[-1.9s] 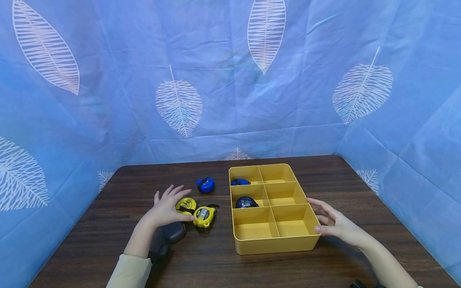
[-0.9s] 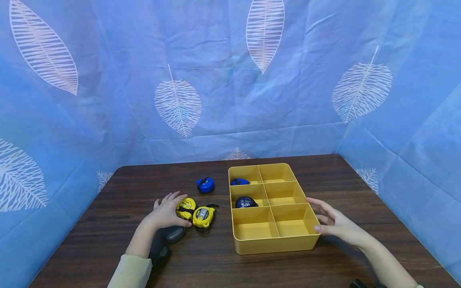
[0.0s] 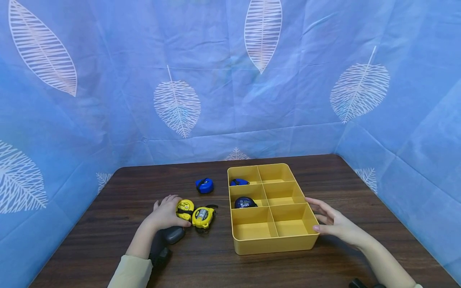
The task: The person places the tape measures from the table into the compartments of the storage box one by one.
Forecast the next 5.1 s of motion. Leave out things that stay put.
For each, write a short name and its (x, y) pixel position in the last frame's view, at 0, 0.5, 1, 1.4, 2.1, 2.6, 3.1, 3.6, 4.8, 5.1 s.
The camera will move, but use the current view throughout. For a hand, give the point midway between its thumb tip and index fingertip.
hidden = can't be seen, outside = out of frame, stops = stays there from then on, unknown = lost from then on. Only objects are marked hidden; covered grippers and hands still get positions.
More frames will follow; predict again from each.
yellow tape measure with black strap: (185, 210) (185, 210) (185, 210) (185, 209) (184, 201) (184, 196) (185, 194) (189, 193) (203, 198) (207, 199)
left hand: (192, 211) (192, 213) (192, 212) (191, 210) (192, 202) (193, 196) (194, 194) (198, 193) (212, 198) (217, 199)

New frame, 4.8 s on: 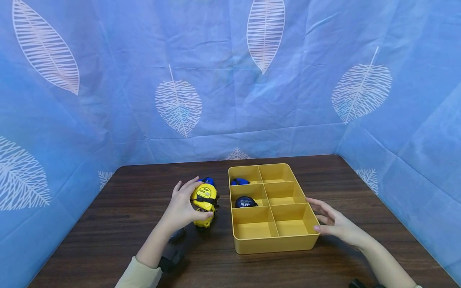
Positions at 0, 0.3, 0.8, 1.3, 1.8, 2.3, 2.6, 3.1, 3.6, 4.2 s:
yellow tape measure with black strap: (205, 198) (209, 198) (216, 201) (225, 203) (232, 208) (239, 211) (243, 215) (248, 219) stops
left hand: (213, 198) (218, 198) (226, 200) (235, 202) (241, 208) (248, 212) (253, 215) (257, 218) (259, 220) (259, 221)

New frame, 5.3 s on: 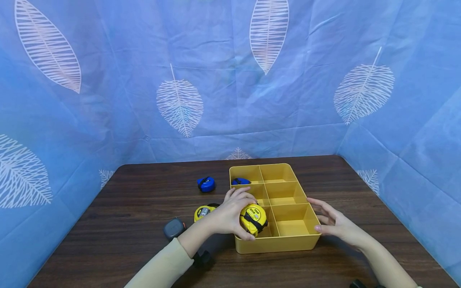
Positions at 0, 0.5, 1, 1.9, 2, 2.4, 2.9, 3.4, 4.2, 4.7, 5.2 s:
yellow tape measure with black strap: (253, 219) (253, 218) (254, 219) (255, 220) (255, 220) (255, 221) (257, 230) stops
left hand: (262, 222) (261, 221) (262, 222) (262, 223) (263, 223) (262, 223) (261, 224) (263, 224) (264, 217) (262, 213) (258, 209)

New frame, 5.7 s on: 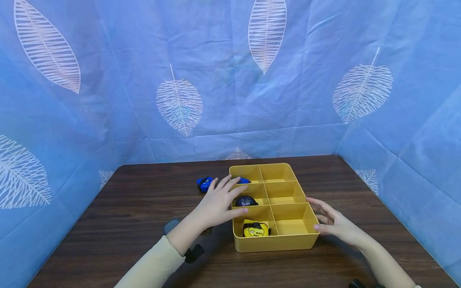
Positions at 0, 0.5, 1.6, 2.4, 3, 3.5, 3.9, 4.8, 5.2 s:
left hand: (253, 197) (242, 191) (225, 183) (220, 181) (217, 176) (211, 176) (204, 175) (209, 180) (210, 182)

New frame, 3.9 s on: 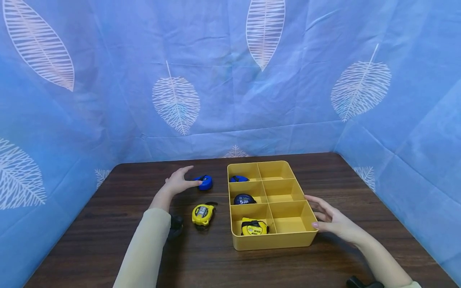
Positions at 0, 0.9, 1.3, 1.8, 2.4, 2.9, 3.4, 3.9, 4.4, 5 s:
left hand: (202, 173) (207, 179) (208, 180) (209, 181) (209, 182) (211, 182) (211, 180) (211, 179) (213, 177) (217, 176)

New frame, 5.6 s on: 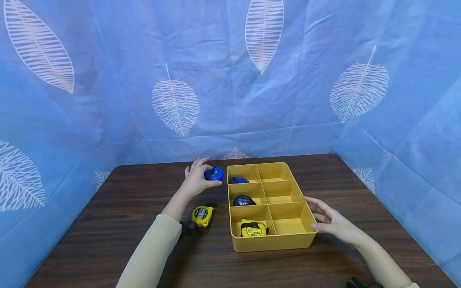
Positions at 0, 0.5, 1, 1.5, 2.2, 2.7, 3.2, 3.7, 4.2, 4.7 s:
blue tape measure: (214, 174) (220, 173) (227, 171) (233, 170) (240, 165) (246, 165) (250, 165) (254, 165) (259, 166) (264, 168)
left hand: (223, 175) (228, 174) (235, 173) (241, 171) (249, 165) (255, 165) (258, 165) unknown

